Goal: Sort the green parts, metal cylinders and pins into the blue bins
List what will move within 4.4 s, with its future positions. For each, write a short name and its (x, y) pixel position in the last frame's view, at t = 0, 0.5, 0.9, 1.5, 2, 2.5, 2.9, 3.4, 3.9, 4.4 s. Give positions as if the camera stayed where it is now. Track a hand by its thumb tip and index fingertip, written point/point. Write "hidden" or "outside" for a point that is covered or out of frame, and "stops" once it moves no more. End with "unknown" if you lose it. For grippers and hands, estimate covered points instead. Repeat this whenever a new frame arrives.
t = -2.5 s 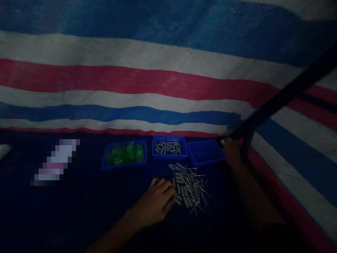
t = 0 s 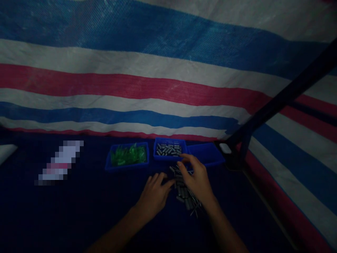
metal cylinder: hidden (166, 177) (174, 173) hidden hidden hidden hidden hidden hidden hidden
metal cylinder: hidden hidden hidden hidden (167, 173) (180, 170) hidden hidden hidden hidden
thin metal pin: hidden hidden hidden hidden hidden hidden (170, 182) (167, 175) (187, 167) (207, 160)
left hand: (168, 188)/(176, 180) (162, 174)/(162, 178) (163, 175)/(167, 179) (167, 174)/(168, 174) (167, 175)/(169, 170) (172, 183)/(173, 176) (164, 181)/(167, 182) (162, 169)/(163, 179) (179, 204)/(183, 199) (171, 179)/(172, 185)
right hand: (180, 163)/(180, 156) (167, 184)/(164, 176) (177, 178)/(174, 176) (171, 177)/(167, 169) (172, 172)/(169, 176) (182, 175)/(180, 169) (180, 165)/(180, 156) (168, 176)/(165, 177) (210, 156)/(211, 162) (171, 177)/(170, 173)

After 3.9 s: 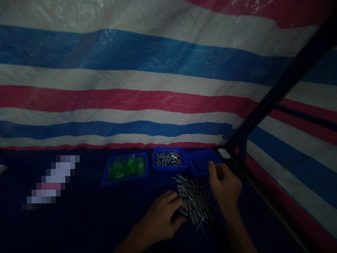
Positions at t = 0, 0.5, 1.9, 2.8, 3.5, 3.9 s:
thin metal pin: (188, 176) (208, 166) stops
left hand: (183, 218)/(187, 211) (173, 189)/(174, 196) (166, 180)/(168, 192) (167, 182)/(170, 192) (178, 199)/(181, 183) (177, 202)/(177, 198)
right hand: (210, 162)/(212, 168) (172, 188)/(171, 183) (171, 187)/(168, 183) (181, 178)/(177, 171) unknown

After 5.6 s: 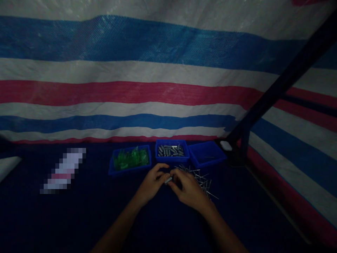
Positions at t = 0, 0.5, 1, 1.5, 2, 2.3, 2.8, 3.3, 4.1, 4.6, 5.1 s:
metal cylinder: (168, 180) (192, 152) hidden hidden hidden hidden hidden hidden hidden hidden hidden
metal cylinder: hidden hidden hidden (175, 176) (188, 182) (186, 154) hidden hidden hidden hidden hidden
thin metal pin: hidden hidden hidden hidden hidden hidden hidden hidden (174, 176) (180, 173) (204, 152)
left hand: (169, 173)/(169, 167) (191, 206)/(195, 195) (189, 207)/(194, 203) (170, 176)/(172, 179) (175, 177)/(178, 186) (183, 194)/(184, 190) (169, 171)/(173, 180) (172, 174)/(175, 178) (168, 174)/(170, 178) (168, 171)/(169, 181) (182, 181)/(181, 172)
right hand: (170, 181)/(169, 179) (194, 168)/(195, 159) (186, 172)/(184, 165) (176, 184)/(173, 174) (185, 186)/(185, 182) (193, 169)/(195, 160) (175, 183)/(172, 180) (176, 177)/(175, 175) (181, 172)/(180, 167) (188, 177)/(187, 181) (209, 177)/(209, 168)

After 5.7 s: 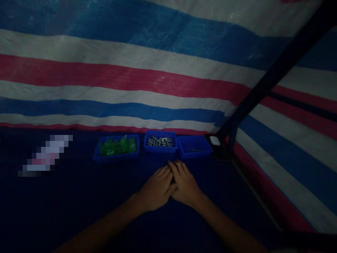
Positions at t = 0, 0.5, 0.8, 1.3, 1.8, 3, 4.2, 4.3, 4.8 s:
pile of metal pins and cylinders: (166, 173) (156, 179) (154, 174) (160, 177) stops
left hand: (177, 183)/(178, 171) (156, 178)/(164, 175) (148, 169)/(151, 165) (150, 169)/(150, 169) (150, 168)/(146, 181) (147, 179)/(154, 179) (142, 182)/(140, 184) (150, 186)/(149, 190) (148, 178)/(147, 189)
right hand: (170, 187)/(169, 164) (152, 183)/(150, 166) (152, 177)/(152, 169) (152, 174)/(153, 172) (154, 175)/(152, 176) (157, 182)/(156, 185) (160, 180)/(158, 176) (158, 186)/(155, 181) (162, 180)/(161, 183)

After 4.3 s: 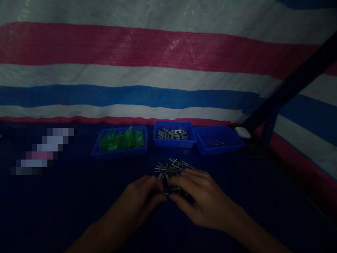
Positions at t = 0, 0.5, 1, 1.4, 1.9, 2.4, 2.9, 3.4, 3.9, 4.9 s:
thin metal pin: (167, 190) (167, 187) (214, 137) hidden hidden hidden hidden hidden hidden hidden
thin metal pin: hidden hidden hidden (157, 173) (156, 174) (186, 155) hidden hidden hidden hidden
left hand: (161, 192)/(160, 196) (158, 181)/(157, 194) (153, 172)/(153, 175) (151, 174)/(152, 173) (149, 170)/(149, 178) (150, 170)/(150, 172) (152, 172)/(151, 178) (154, 169)/(156, 166) (153, 165)/(150, 174) (165, 166)/(163, 168)
right hand: (173, 193)/(168, 185) (180, 186)/(178, 189) (190, 164)/(187, 161) (175, 176)/(171, 172) (172, 181)/(167, 171) (199, 161)/(196, 161) (182, 171)/(180, 156) (212, 149)/(211, 148) (174, 174)/(171, 163) (178, 176)/(175, 161)

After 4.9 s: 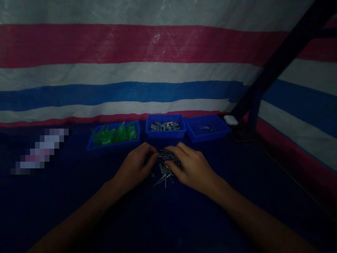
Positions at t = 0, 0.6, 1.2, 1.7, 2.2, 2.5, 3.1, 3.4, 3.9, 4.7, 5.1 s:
thin metal pin: hidden hidden hidden hidden (162, 157) (195, 128) hidden hidden hidden hidden hidden
metal cylinder: (152, 174) (152, 174) (152, 174) (152, 174) (152, 174) (154, 172) (159, 168) (196, 142) hidden hidden hidden
left hand: (157, 154)/(156, 157) (161, 157)/(154, 166) (155, 152)/(156, 157) (158, 159)/(164, 155) (157, 155)/(159, 157) (151, 169)/(157, 163) (157, 164)/(155, 177) (153, 170)/(163, 166) (152, 165)/(156, 155) (158, 168)/(157, 166) (148, 158)/(148, 166)
right hand: (168, 161)/(166, 149) (170, 161)/(168, 162) (170, 160)/(169, 148) (207, 125)/(215, 120) (167, 164)/(165, 159) (201, 135)/(199, 139) (160, 175)/(157, 167) (183, 144)/(180, 134) (160, 171)/(157, 162) (168, 157)/(165, 148) (160, 168)/(160, 167)

